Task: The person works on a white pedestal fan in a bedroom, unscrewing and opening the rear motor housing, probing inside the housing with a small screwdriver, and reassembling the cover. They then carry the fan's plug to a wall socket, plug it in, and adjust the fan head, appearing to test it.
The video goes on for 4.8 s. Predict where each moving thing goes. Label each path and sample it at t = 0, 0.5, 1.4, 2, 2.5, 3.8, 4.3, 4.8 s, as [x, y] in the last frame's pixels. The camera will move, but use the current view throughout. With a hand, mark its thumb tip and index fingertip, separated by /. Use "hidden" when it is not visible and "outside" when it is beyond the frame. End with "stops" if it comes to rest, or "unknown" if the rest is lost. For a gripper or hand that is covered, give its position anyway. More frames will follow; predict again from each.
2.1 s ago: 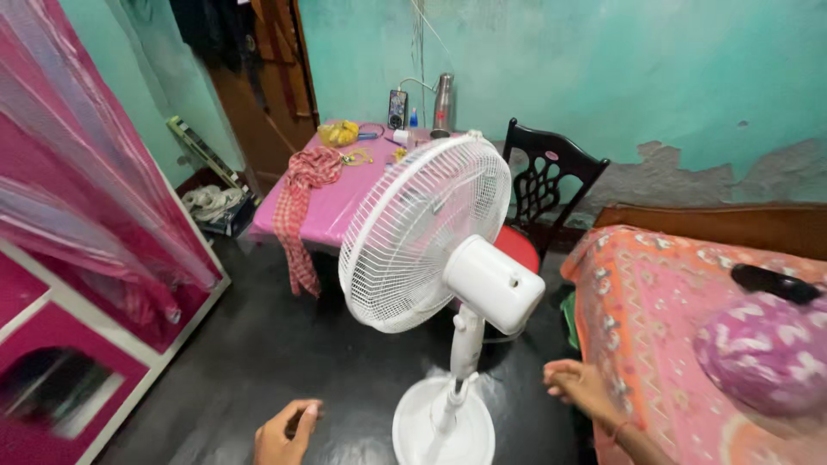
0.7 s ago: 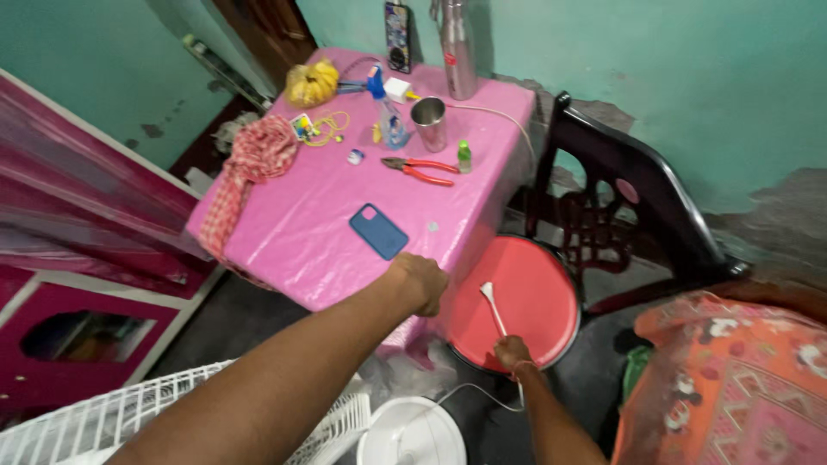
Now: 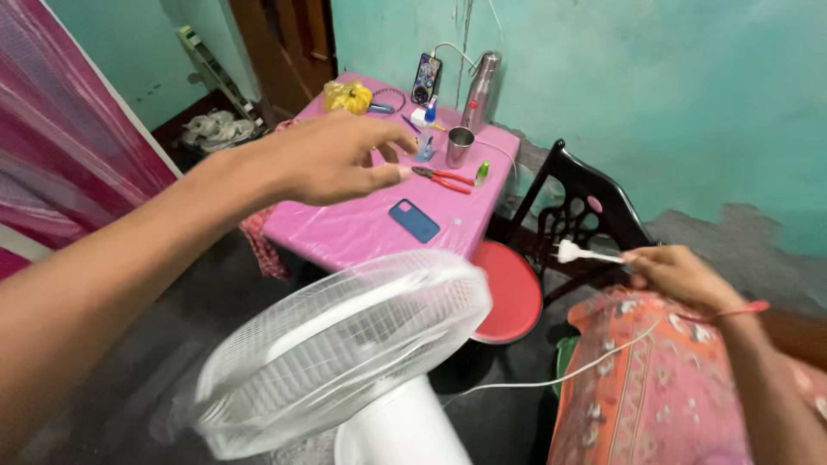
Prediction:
white fan plug with cord: [567, 252] [595, 432] [236, 353] [2, 301] hidden [165, 418] outside [394, 408]
left hand: [398, 180]/[407, 154] [145, 365]/[160, 353] [397, 410]/[395, 393] [98, 345]/[109, 344] unknown
right hand: [630, 259]/[620, 265] outside [503, 437]/[507, 411] [624, 452]/[615, 445] [377, 291]/[385, 272] outside [501, 416]/[484, 419] [617, 404]/[609, 412]

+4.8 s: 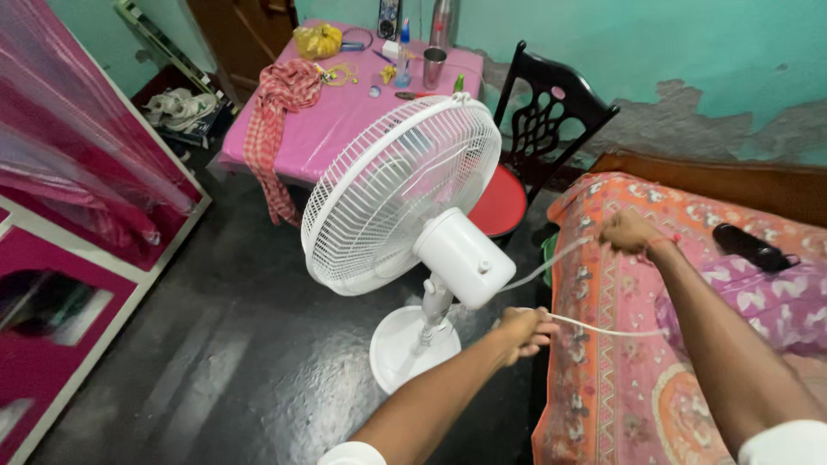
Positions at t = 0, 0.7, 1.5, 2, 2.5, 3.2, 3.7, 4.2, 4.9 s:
white fan plug with cord: [424, 265] [535, 127] [268, 166] [395, 192] outside outside outside outside outside
left hand: [546, 314]/[552, 319] [253, 51]/[259, 42] [246, 95]/[255, 112] [196, 139]/[272, 169] [673, 238]/[676, 234] outside outside outside outside
right hand: [599, 233]/[594, 243] [495, 83]/[488, 82] [323, 31]/[327, 25] unknown

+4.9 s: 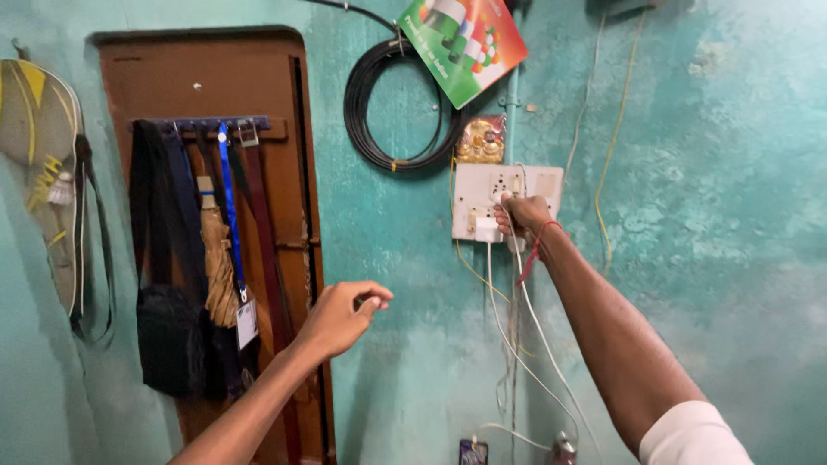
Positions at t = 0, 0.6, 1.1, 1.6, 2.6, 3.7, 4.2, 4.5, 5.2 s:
left hand: [377, 299]/[388, 295] [359, 290]/[371, 286] [356, 301]/[368, 298] [359, 377]/[373, 372] unknown
right hand: [500, 191]/[495, 207] [504, 187]/[500, 187] [515, 191]/[543, 197] [566, 344]/[581, 336] unknown

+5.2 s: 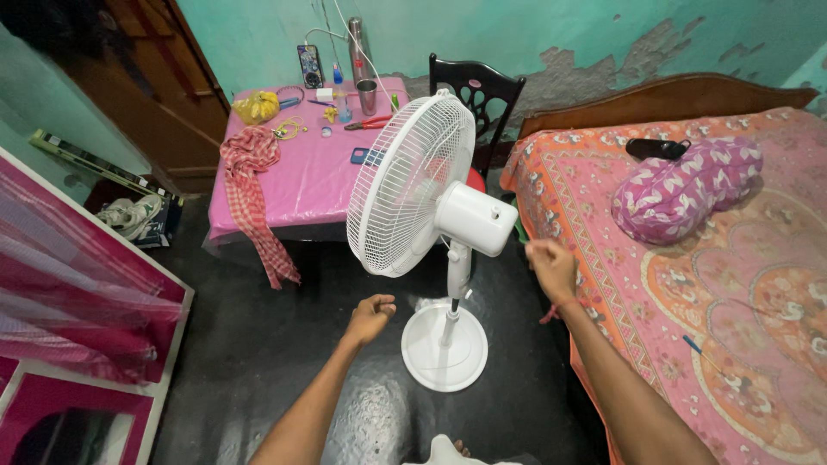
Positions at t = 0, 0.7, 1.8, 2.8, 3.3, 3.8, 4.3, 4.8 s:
left hand: [393, 307]/[391, 297] [386, 314]/[384, 305] [389, 308]/[387, 299] [419, 286]/[418, 275] [436, 279]/[437, 267] [426, 303]/[429, 293] [427, 325]/[435, 317] [432, 308]/[438, 300]
right hand: [528, 247]/[524, 247] [514, 179]/[527, 150] [524, 203]/[521, 198] [503, 246]/[504, 231] [497, 240]/[500, 213] [493, 305]/[494, 306] [514, 268]/[515, 267] [508, 227]/[512, 217]

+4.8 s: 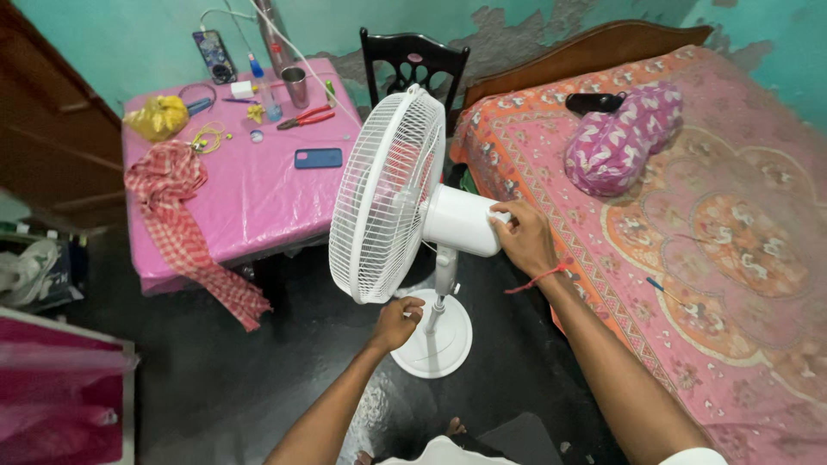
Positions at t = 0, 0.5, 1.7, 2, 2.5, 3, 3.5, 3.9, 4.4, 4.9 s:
left hand: [419, 313]/[423, 302] [443, 306]/[423, 288] [451, 338]/[447, 325] [420, 308]/[425, 295] [405, 268]/[419, 254] [269, 256]/[279, 244] [239, 221]/[248, 218] [128, 34]/[136, 31] outside outside
right hand: [493, 221]/[494, 209] [526, 243]/[517, 245] [530, 233]/[522, 235] [521, 218]/[512, 222] [516, 199]/[499, 201] [527, 204]/[513, 216] [456, 100]/[454, 112] outside outside outside

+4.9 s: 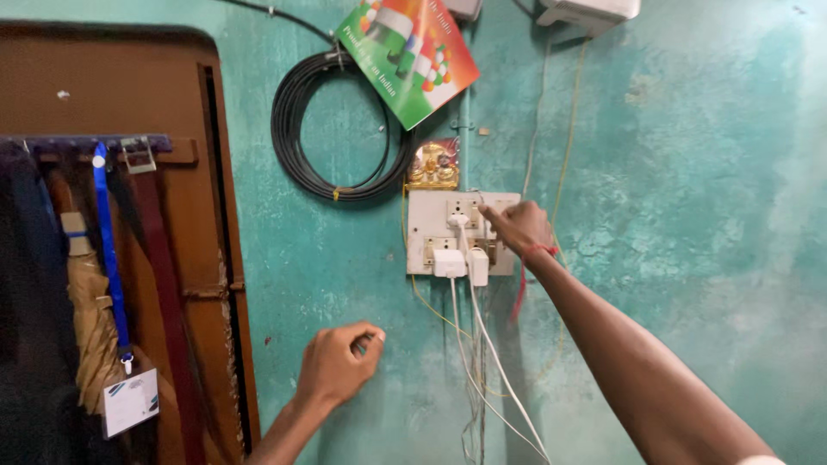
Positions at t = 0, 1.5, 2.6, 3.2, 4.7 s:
white fan plug with cord: [459, 221] hidden outside outside outside
left hand: [378, 339]/[378, 337] outside outside outside outside

